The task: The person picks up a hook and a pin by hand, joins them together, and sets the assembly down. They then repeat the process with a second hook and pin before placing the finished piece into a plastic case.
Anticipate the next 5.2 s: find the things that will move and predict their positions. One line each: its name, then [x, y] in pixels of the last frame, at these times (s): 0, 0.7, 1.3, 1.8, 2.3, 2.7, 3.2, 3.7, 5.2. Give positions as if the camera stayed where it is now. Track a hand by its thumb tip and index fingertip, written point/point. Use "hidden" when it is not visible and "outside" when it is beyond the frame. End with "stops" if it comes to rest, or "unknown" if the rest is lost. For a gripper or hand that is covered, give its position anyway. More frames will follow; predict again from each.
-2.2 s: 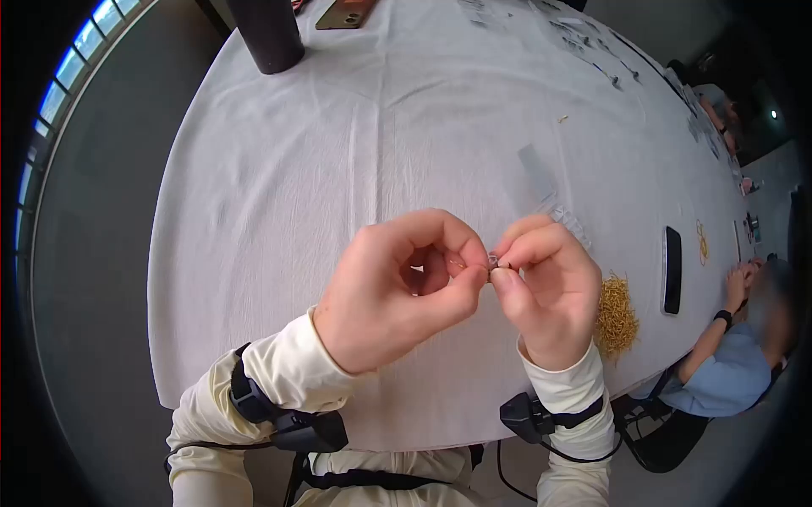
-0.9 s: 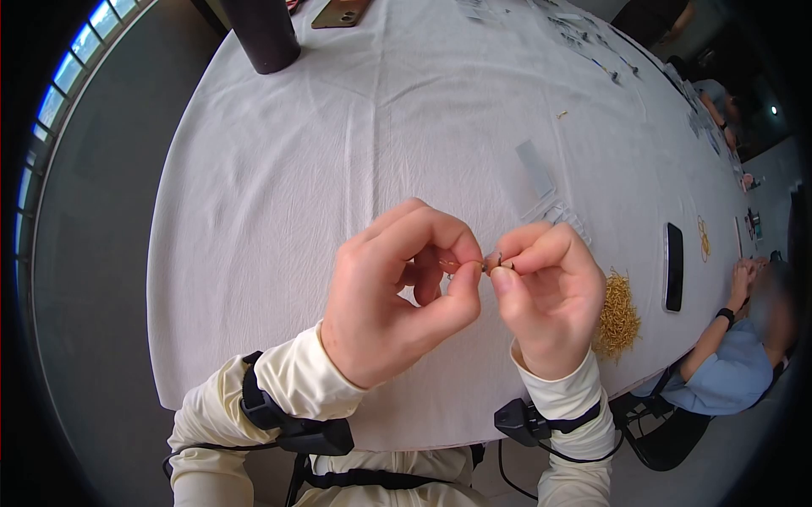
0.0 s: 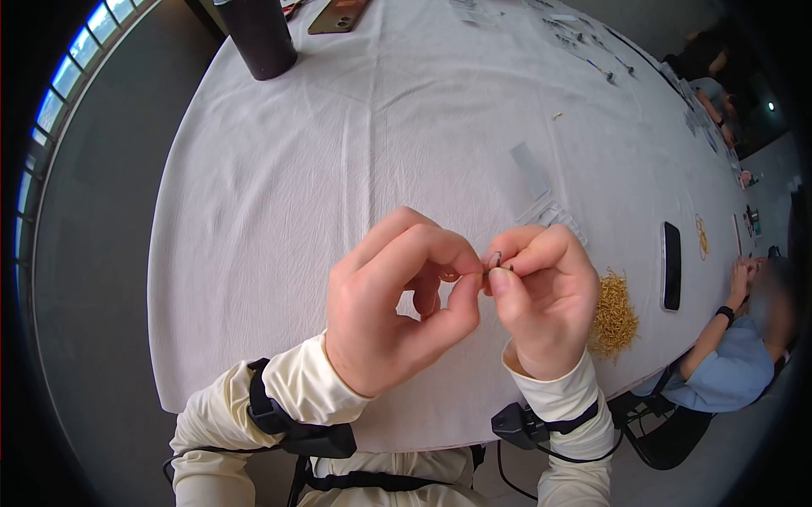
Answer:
black fishing hook rig with gold snap pin: [491, 266] [483, 241] [463, 226] [455, 223] hidden hidden hidden hidden [508, 258]
left hand: [454, 285]/[455, 273] [454, 249]/[453, 234] [432, 207]/[432, 212] [429, 204]/[421, 200] [430, 243]/[441, 230] [453, 270]/[466, 262] [454, 265]/[465, 255] [466, 277]/[478, 266] [468, 295]/[463, 287]
right hand: [490, 281]/[512, 269] [508, 271]/[533, 266] [523, 262]/[541, 257] [504, 269]/[514, 261] [481, 276]/[493, 247] [482, 276]/[491, 267] [483, 279]/[491, 266] [493, 272]/[493, 265] [520, 258]/[507, 249]

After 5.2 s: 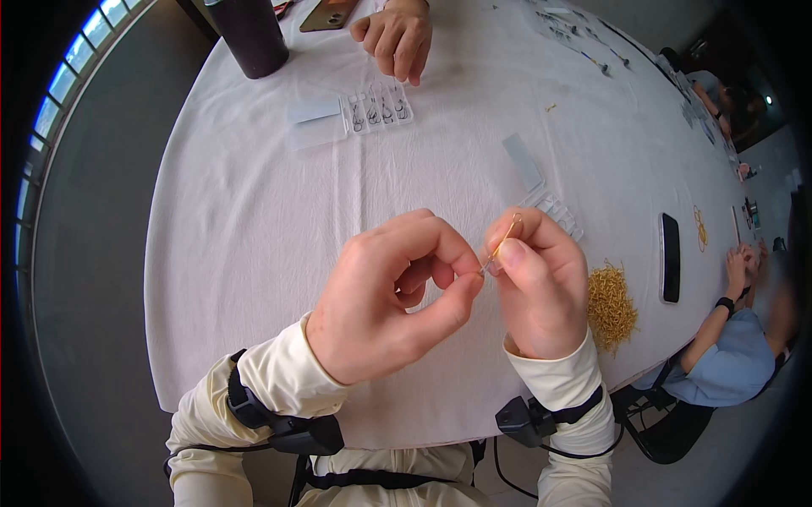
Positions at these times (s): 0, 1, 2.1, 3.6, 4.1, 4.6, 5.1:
black fishing hook rig with gold snap pin: [497, 250] [507, 251] [519, 267] [501, 272] [506, 261] [527, 249] [694, 288]
left hand: [457, 288]/[452, 279] [469, 288]/[457, 291] [476, 295]/[470, 289] [469, 304]/[465, 292] [467, 292]/[459, 285] [411, 221]/[412, 222] [417, 229]/[415, 232]
right hand: [510, 249]/[497, 241] [517, 250]/[511, 250] [534, 253]/[529, 253] [514, 264]/[504, 263] [523, 255]/[516, 256] [563, 242]/[552, 242] [706, 283]/[703, 280]

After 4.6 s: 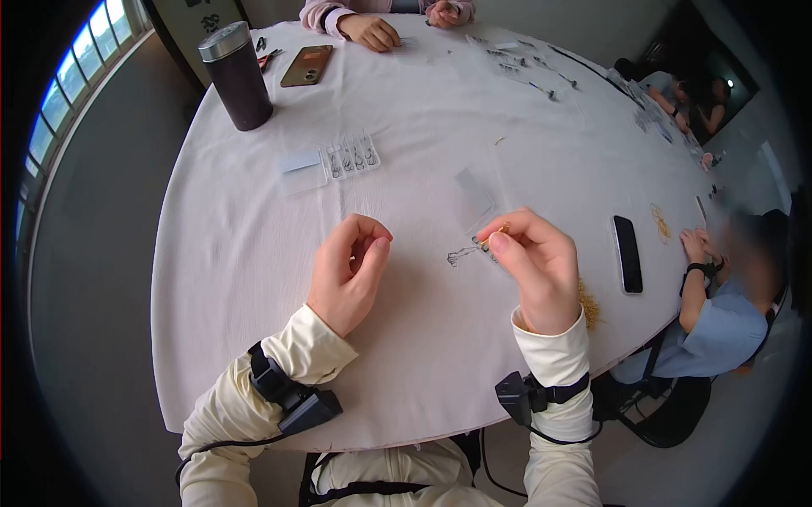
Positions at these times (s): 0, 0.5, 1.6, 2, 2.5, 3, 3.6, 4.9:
black fishing hook rig with gold snap pin: [472, 250] [642, 266] hidden hidden [650, 258] stops
smartphone in patterned case: [627, 255] [627, 255] [628, 250] [637, 285] [549, 469] [355, 473] [122, 406] [190, 265]
left hand: [384, 242]/[385, 243] [390, 248]/[389, 251] [388, 251]/[388, 250] [389, 259]/[388, 255] [401, 397]/[412, 381] [366, 498]/[355, 457] [124, 431]/[122, 398] [339, 198]/[335, 137]
right hand: [496, 239]/[488, 241] [651, 259]/[648, 257] [615, 252]/[648, 232] [630, 286]/[660, 263] [547, 495]/[562, 452] [365, 496]/[354, 452] [422, 480]/[402, 456] [543, 367]/[544, 345]

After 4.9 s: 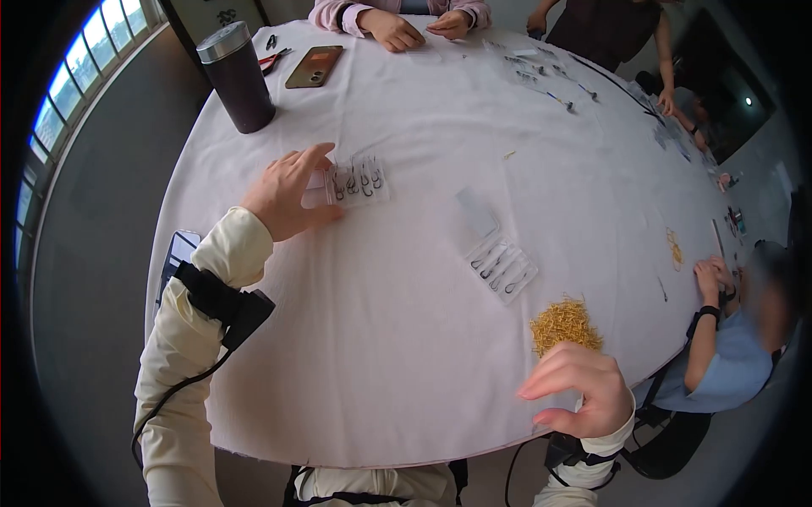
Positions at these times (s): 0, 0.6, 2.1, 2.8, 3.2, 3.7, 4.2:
small gold snap pin: [510, 155] [510, 155] [510, 155] [510, 155] [510, 155] [456, 254] [371, 391]
clear plastic case full of hooks: [343, 183] [374, 305] stops
left hand: [332, 214]/[331, 147] [342, 351]/[344, 268] [268, 302]/[276, 289] [265, 294]/[273, 284] [265, 293]/[272, 280] [263, 293]/[271, 283] [353, 391]/[355, 378]
right hand: [528, 417]/[532, 396] [499, 404]/[499, 385] [591, 302]/[592, 296] [568, 294]/[573, 293] [558, 220]/[559, 214] [519, 163]/[519, 160] [376, 392]/[377, 389]

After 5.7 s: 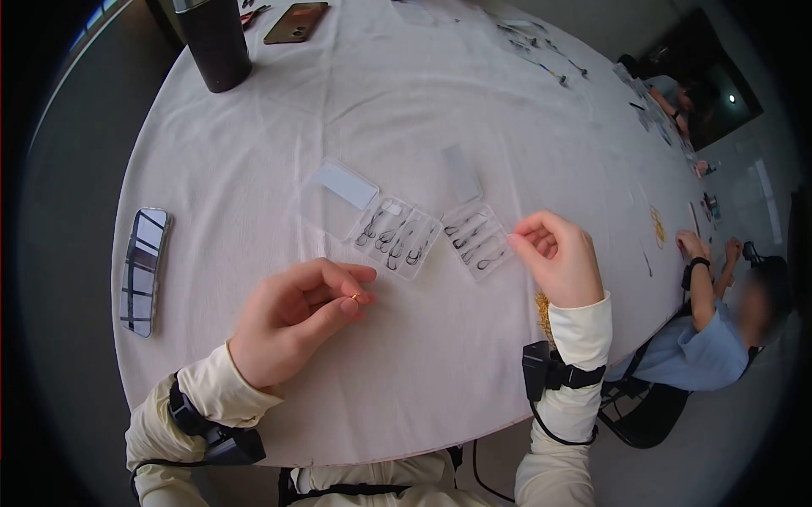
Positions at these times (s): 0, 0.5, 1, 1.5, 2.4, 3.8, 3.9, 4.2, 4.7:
small gold snap pin: [355, 298] [339, 266] hidden hidden [390, 298] [396, 315] [393, 313] stops
clear plastic case full of hooks: [376, 222] [377, 217] [378, 205] [359, 180] [352, 180] stops
clear plastic case with fewer hooks: [472, 221] [471, 222] [466, 218] [460, 192] [450, 189] stops
left hand: [356, 304]/[359, 300] [335, 270]/[339, 270] [383, 326]/[383, 321] [343, 280]/[348, 277] [368, 309]/[372, 303] [351, 314]/[360, 303] [351, 313]/[359, 306] [357, 311]/[355, 300] [362, 314]/[359, 305]
right hand: [523, 237]/[526, 232] [523, 229]/[528, 230] [521, 244]/[523, 247] [464, 240]/[468, 242] [398, 290]/[403, 268] [389, 310]/[411, 279] [388, 310]/[409, 278] [389, 308]/[390, 288] [384, 314]/[388, 306]

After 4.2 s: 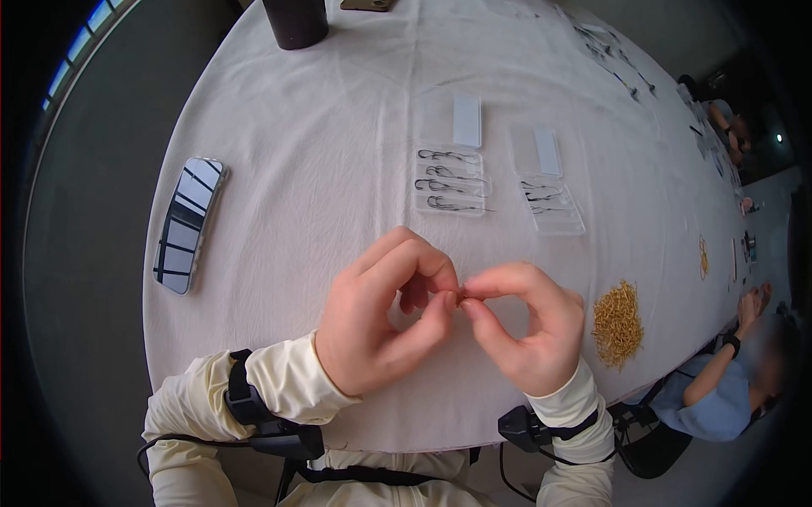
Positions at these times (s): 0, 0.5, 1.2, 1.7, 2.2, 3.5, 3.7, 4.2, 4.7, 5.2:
left hand: [442, 298]/[445, 286] [446, 302]/[443, 292] [439, 299]/[437, 294] [444, 300]/[444, 293] [445, 308]/[444, 295] [451, 303]/[455, 295] [453, 309]/[452, 297] [451, 307]/[448, 293] [451, 320]/[444, 310] [458, 301]/[452, 296]
right hand: [474, 298]/[484, 278] [469, 305]/[475, 297] [472, 299]/[479, 294] [476, 297]/[482, 292] [475, 295]/[481, 290] [477, 296]/[474, 297] [480, 295]/[474, 298] [473, 300]/[474, 295] [478, 298]/[485, 296] [477, 296]/[483, 296]

